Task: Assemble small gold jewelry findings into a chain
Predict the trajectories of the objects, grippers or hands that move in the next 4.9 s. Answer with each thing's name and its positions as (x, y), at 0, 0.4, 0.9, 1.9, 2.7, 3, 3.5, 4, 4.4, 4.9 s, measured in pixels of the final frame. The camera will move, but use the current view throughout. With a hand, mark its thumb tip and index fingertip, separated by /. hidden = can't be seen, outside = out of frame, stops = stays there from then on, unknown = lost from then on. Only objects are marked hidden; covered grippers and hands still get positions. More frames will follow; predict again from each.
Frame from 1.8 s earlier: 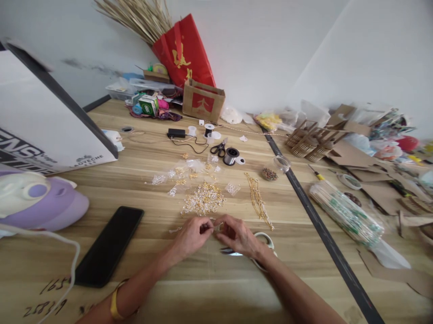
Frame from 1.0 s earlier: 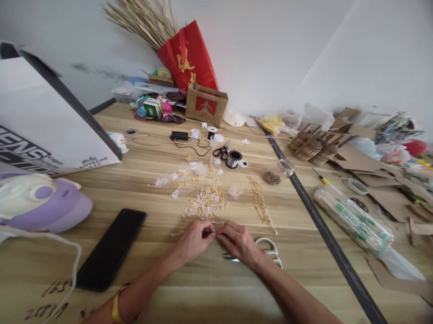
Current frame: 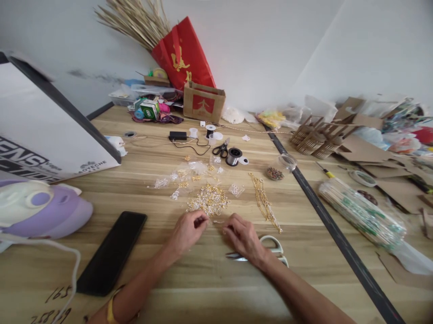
thin gold beaded chain with ring clasp: (216, 222) (221, 223) (221, 223) (218, 223) (221, 223) (219, 223) (222, 224) stops
left hand: (207, 222)/(209, 226) (205, 216)/(207, 220) (209, 212)/(209, 220) (209, 210)/(210, 214) (216, 220)/(216, 219) (213, 215)/(212, 213) (217, 219)/(216, 217) (220, 229)/(219, 226) (221, 231)/(221, 227) (222, 233)/(219, 231)
right hand: (226, 228)/(225, 234) (230, 221)/(231, 225) (228, 222)/(230, 226) (226, 225)/(227, 231) (227, 227)/(227, 230) (230, 224)/(229, 228) (231, 220)/(230, 223) (231, 225)/(230, 229) (230, 232)/(227, 235) (229, 234)/(226, 237)

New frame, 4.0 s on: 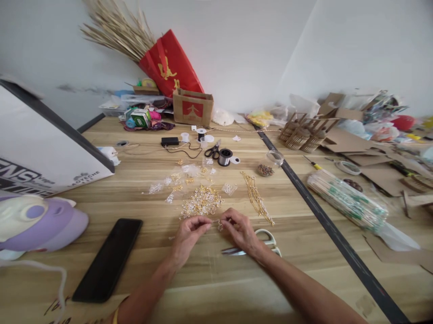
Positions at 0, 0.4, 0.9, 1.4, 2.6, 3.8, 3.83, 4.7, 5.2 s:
left hand: (212, 226)/(212, 224) (213, 228)/(214, 224) (214, 230)/(212, 228) (214, 230)/(214, 229) (213, 229)/(215, 228) (214, 233)/(213, 232) (214, 232)/(213, 233) (213, 232)/(212, 235) (212, 234)/(213, 237)
right hand: (223, 221)/(223, 225) (222, 228)/(219, 231) (221, 230)/(219, 233) (221, 231)/(217, 233) (220, 231)/(217, 233) (218, 233)/(217, 234) (218, 233)/(217, 234) (215, 240)/(212, 230) (213, 239)/(215, 240)

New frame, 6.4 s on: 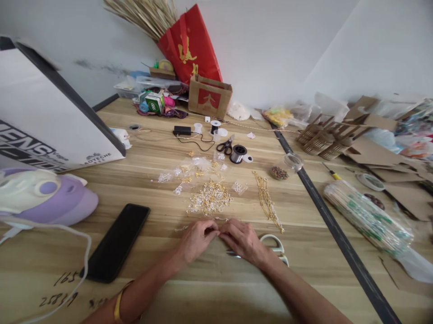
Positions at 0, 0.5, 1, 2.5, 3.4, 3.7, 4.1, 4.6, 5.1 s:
left hand: (217, 232)/(219, 236) (214, 232)/(216, 236) (212, 229)/(214, 235) (219, 202)/(219, 209) (219, 206)/(216, 207) (218, 220)/(215, 218) (219, 229)/(217, 227) (221, 231)/(219, 229) (221, 232)/(219, 229)

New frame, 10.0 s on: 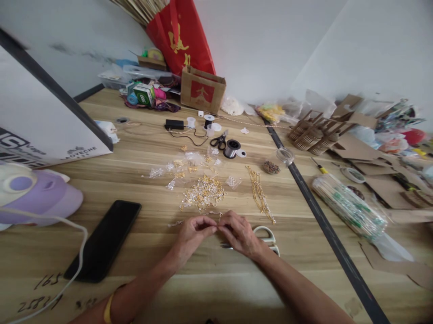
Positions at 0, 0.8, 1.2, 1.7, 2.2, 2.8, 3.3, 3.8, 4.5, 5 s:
left hand: (218, 230)/(217, 229) (215, 226)/(218, 231) (209, 225)/(215, 230) (212, 226)/(214, 232) (212, 226)/(213, 233) (209, 225)/(211, 231) (209, 222)/(211, 227) (211, 223)/(212, 230) (206, 218)/(208, 224) (191, 202)/(195, 205)
right hand: (221, 229)/(219, 230) (221, 229)/(218, 230) (228, 220)/(223, 222) (221, 230)/(221, 223) (218, 231)/(215, 230) (219, 229)/(215, 227) (225, 219)/(223, 223) (236, 203)/(236, 208) (225, 222)/(223, 224) (215, 237)/(214, 239)

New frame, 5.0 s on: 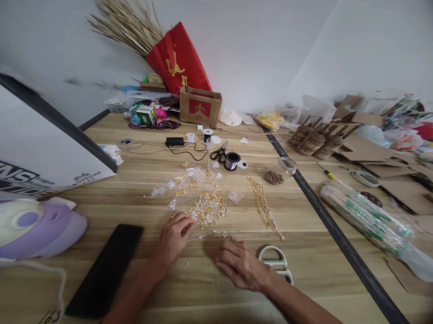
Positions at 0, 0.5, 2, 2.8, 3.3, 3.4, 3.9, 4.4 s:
left hand: (192, 223)/(197, 226) (190, 227)/(194, 225) (188, 225)/(194, 223) (199, 225)/(203, 228) (200, 222)/(204, 226) (196, 218)/(201, 221) (187, 216)/(193, 216) (191, 220)/(195, 223)
right hand: (219, 263)/(217, 265) (220, 259)/(218, 262) (220, 257)/(217, 258) (224, 250)/(222, 255) stops

